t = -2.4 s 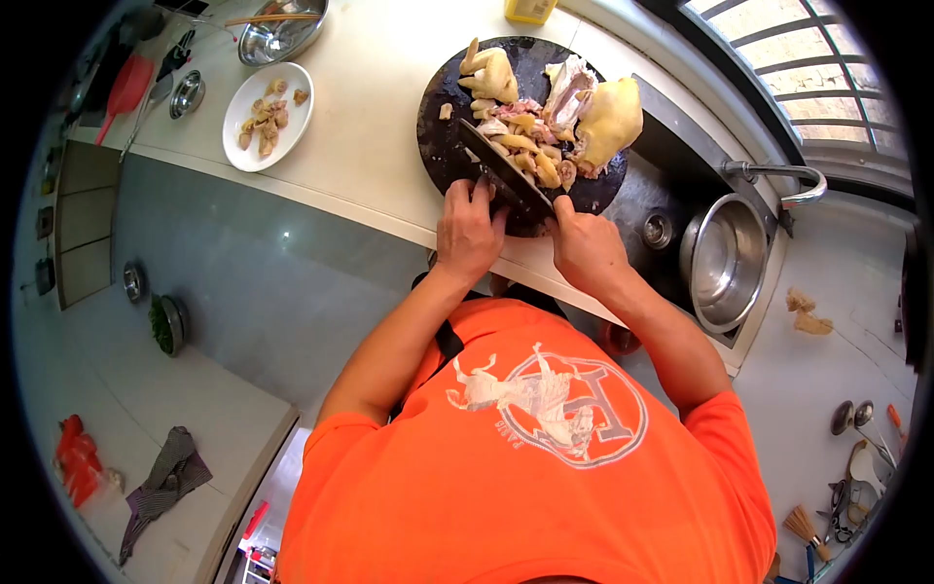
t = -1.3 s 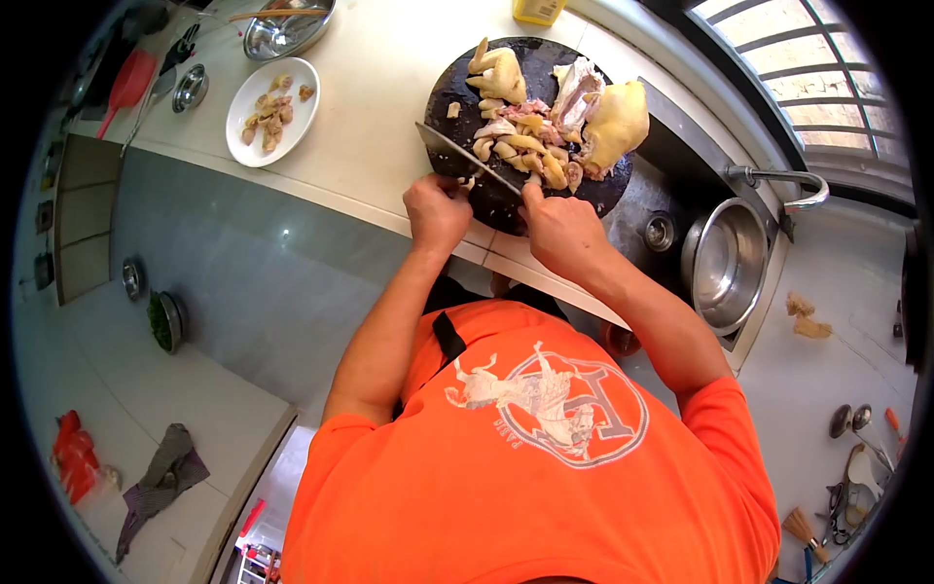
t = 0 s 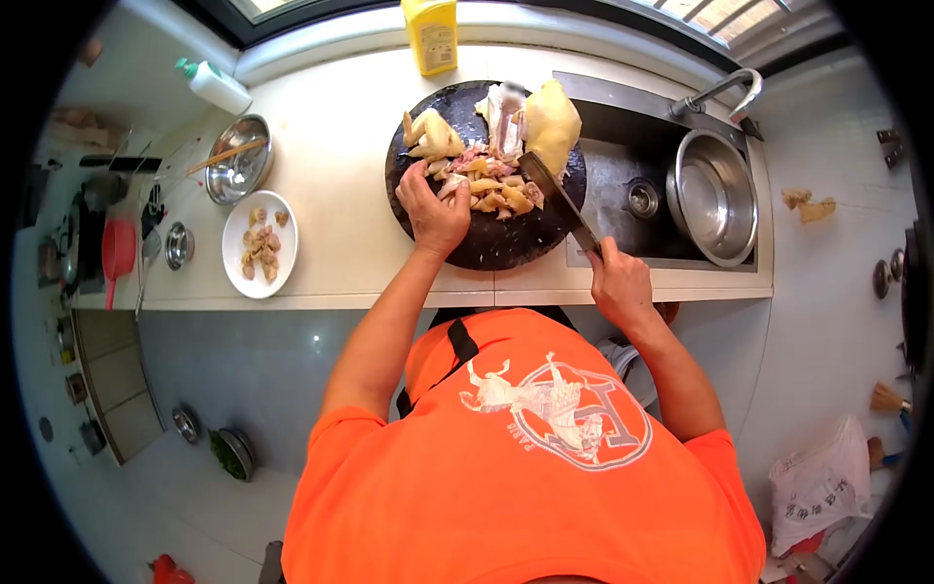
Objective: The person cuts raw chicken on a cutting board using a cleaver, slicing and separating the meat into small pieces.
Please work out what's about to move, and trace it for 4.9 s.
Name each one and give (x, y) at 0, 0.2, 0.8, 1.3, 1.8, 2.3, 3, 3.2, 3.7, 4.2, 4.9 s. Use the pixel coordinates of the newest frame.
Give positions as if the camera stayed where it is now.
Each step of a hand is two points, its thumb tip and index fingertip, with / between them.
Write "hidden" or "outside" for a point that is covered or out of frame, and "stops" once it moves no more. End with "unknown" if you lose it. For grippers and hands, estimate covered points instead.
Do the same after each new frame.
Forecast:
cleaver: (559, 200) (569, 205) (544, 203) (512, 182) (578, 210) (577, 234) (524, 265) (514, 259) (414, 234) (289, 227) (526, 187)
pile of chopped chicken pieces: (485, 184) (494, 184) (486, 188) (489, 192) (508, 209) (516, 217) (497, 210) (484, 210) (363, 186) (246, 241) (261, 246)
left hand: (462, 182)/(424, 163) (481, 187)/(442, 161) (479, 184)/(436, 154) (481, 191)/(449, 152) (504, 211)/(470, 172) (539, 243)/(519, 181) (520, 228)/(501, 190) (503, 228)/(482, 190) (375, 194)/(338, 171) (249, 231)/(236, 236) (396, 202)/(384, 179)
right hand: (591, 254)/(602, 255) (600, 259)/(612, 261) (594, 251)/(593, 246) (557, 221)/(558, 218) (617, 262)/(618, 256) (597, 271)/(596, 262) (521, 275)/(524, 280) (509, 277)/(515, 280) (410, 243)/(419, 248) (306, 240)/(317, 242) (530, 233)/(536, 244)

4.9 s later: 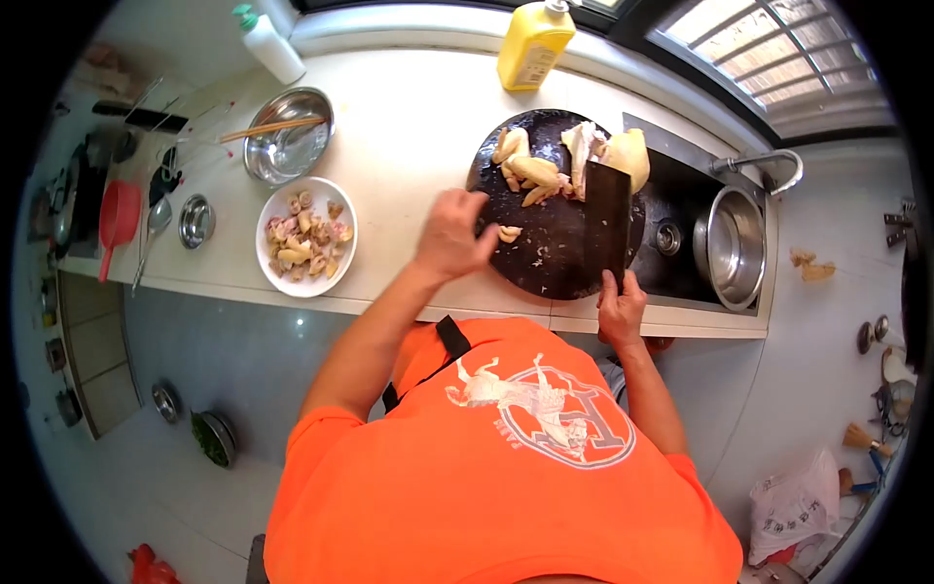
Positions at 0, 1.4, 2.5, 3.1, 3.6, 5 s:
cleaver: (607, 231) (606, 229) (592, 225) (570, 236) (577, 235) (525, 225)
raw chicken wing: (537, 175) (542, 172) (526, 238) (534, 253) (538, 267) (523, 251)
left hand: (493, 225)/(484, 198) (552, 197)/(557, 174) (530, 245)/(520, 232) (543, 257)/(536, 249) (551, 273)/(544, 269) (529, 258)/(524, 261)
right hand: (605, 273)/(607, 284) (609, 274)/(616, 280) (624, 268)/(634, 268) (602, 272)/(613, 273) (600, 267)/(606, 273) (573, 271)/(573, 260)

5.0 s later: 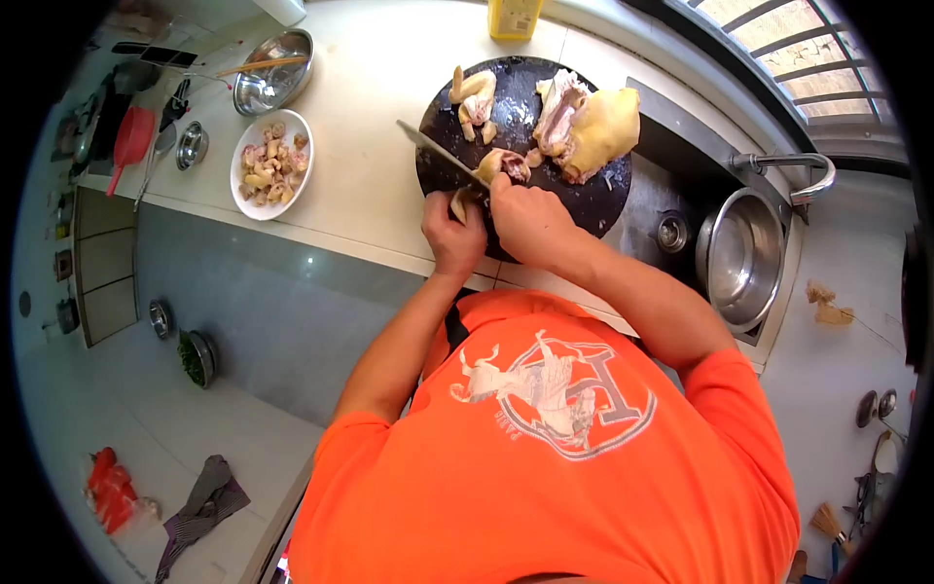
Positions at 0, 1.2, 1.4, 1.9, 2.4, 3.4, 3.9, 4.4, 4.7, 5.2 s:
cleaver: (455, 165) (514, 174) (501, 149) (437, 124) (456, 148) (450, 144) (449, 175) (555, 182) (534, 207) (562, 184)
raw chicken wing: (467, 199) (468, 187) (469, 189) (469, 189) (469, 197) (471, 194) (457, 200) (516, 196) hidden hidden
raw chicken wing: (474, 96) (474, 96) (474, 96) (474, 96) (474, 96) (474, 96) (474, 96) (474, 96) (476, 94) (467, 126)
left hand: (467, 205)/(461, 209) (461, 198)/(450, 202) (461, 202)/(462, 210) (468, 203)/(470, 211) (468, 206)/(469, 214) (472, 220)/(463, 211) (458, 216)/(453, 210) (472, 155)/(468, 151) (464, 86)/(445, 75) (438, 120)/(449, 131)
right hand: (506, 225)/(509, 212) (554, 233)/(565, 219) (543, 215)/(554, 202) (503, 193)/(508, 173) (507, 190)/(507, 165) (513, 201)/(516, 169) (515, 215)/(513, 198) (593, 241)/(607, 232) (575, 257)/(585, 249) (596, 244)/(608, 240)

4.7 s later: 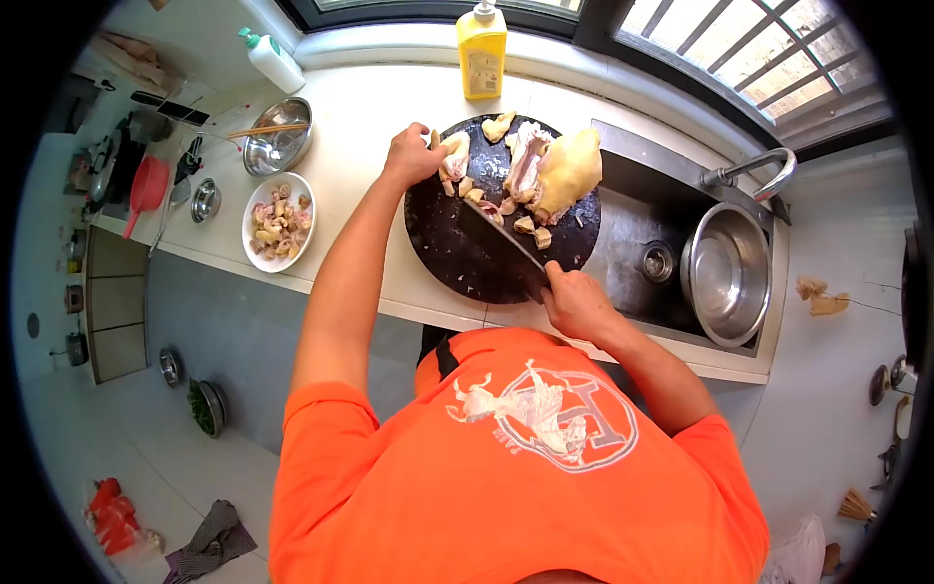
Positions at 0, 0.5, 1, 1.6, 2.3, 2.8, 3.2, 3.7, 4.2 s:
cleaver: (508, 248) (529, 224) (451, 220) (450, 204) (466, 218) (439, 207) (426, 217) (420, 232) (428, 226)
raw chicken wing: (452, 153) (445, 183) (440, 233) (440, 222) (441, 236) (440, 240) (448, 252) (445, 256) (455, 248)
left hand: (441, 147)/(425, 138) (419, 179)/(430, 188) (456, 252)/(439, 247) (458, 238)/(457, 223) (451, 242)/(447, 234) (451, 244)/(443, 237) (454, 259)/(442, 251) (447, 274)/(450, 268) (454, 256)/(456, 251)
right hand: (549, 290)/(557, 281) (565, 275)/(576, 269) (497, 256)/(504, 247) (504, 230)/(501, 219) (525, 249)/(523, 238) (484, 239)/(492, 231) (485, 269)/(485, 253) (492, 272)/(482, 236) (491, 259)/(489, 245)

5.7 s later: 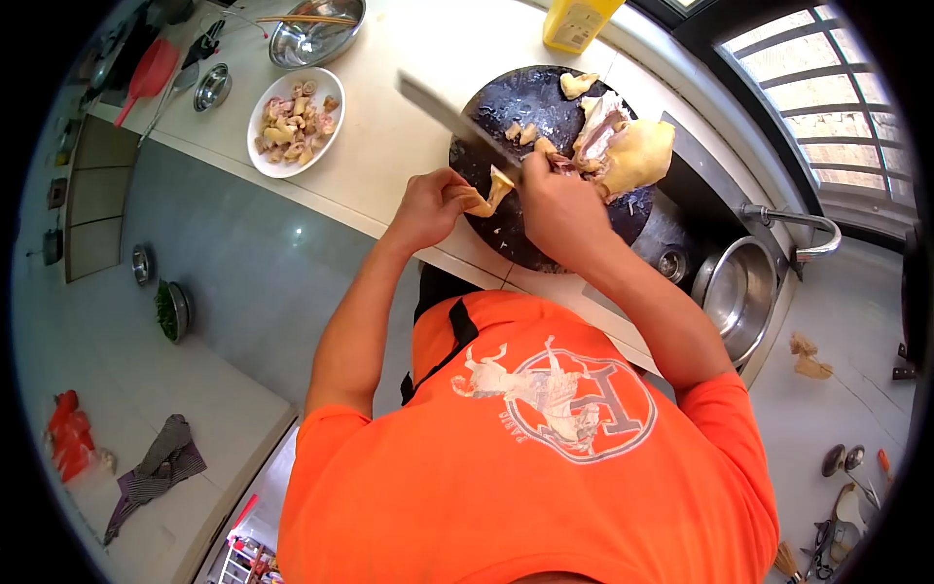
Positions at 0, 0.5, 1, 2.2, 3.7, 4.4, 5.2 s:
cleaver: (467, 131) (510, 121) (509, 166) (499, 114) (485, 151) (552, 170) (465, 122)
raw chicken wing: (489, 194) (502, 193) (489, 198) (508, 183) (502, 192) (493, 191) (488, 192)
left hand: (471, 200)/(467, 191) (483, 205)/(478, 198) (477, 201)/(471, 194) (499, 204)/(501, 196) (495, 202)/(488, 201) (488, 195)/(476, 196) (492, 219)/(487, 218)
right hand: (535, 196)/(538, 182) (553, 185)/(568, 175) (554, 212)/(563, 199) (560, 194)/(565, 177) (527, 208)/(544, 187) (583, 225)/(594, 216) (521, 205)/(531, 187)

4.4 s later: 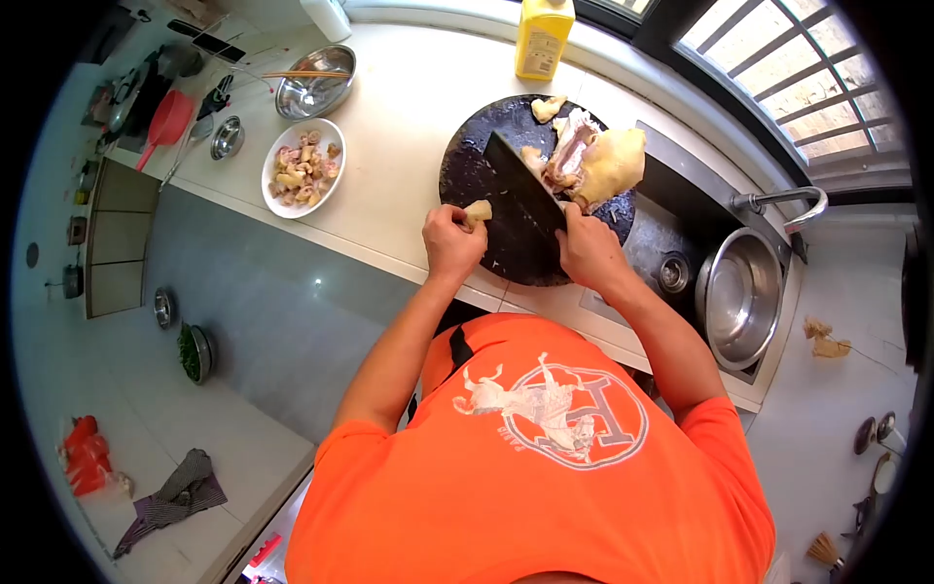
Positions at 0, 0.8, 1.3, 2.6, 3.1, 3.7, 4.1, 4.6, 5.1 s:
cleaver: (527, 187) (441, 152) (480, 186) (582, 211) (548, 203) (497, 157) (460, 159) (461, 164) (502, 196)
raw chicken wing: (477, 213) (474, 215) (471, 212) (503, 199) (503, 199) hidden hidden hidden hidden
small chicken wing section: (547, 108) (547, 108) (547, 108) (546, 108) (485, 101) (480, 198) (475, 201) (480, 204) (469, 183)
left hand: (475, 219)/(464, 221) (481, 240)/(476, 239) (467, 231)/(466, 223) (546, 121)/(534, 97) (487, 110)/(479, 89) (476, 214)/(463, 201) (470, 213)/(466, 210) (476, 212)/(467, 205) (467, 194)/(464, 171)
right hand: (562, 233)/(572, 224) (497, 218)/(504, 201) (522, 224)/(532, 216) (583, 265)/(592, 270) (558, 265)/(571, 269) (527, 213)/(540, 211) (505, 212)/(509, 203) (506, 211)/(510, 199) (543, 256)/(546, 250)

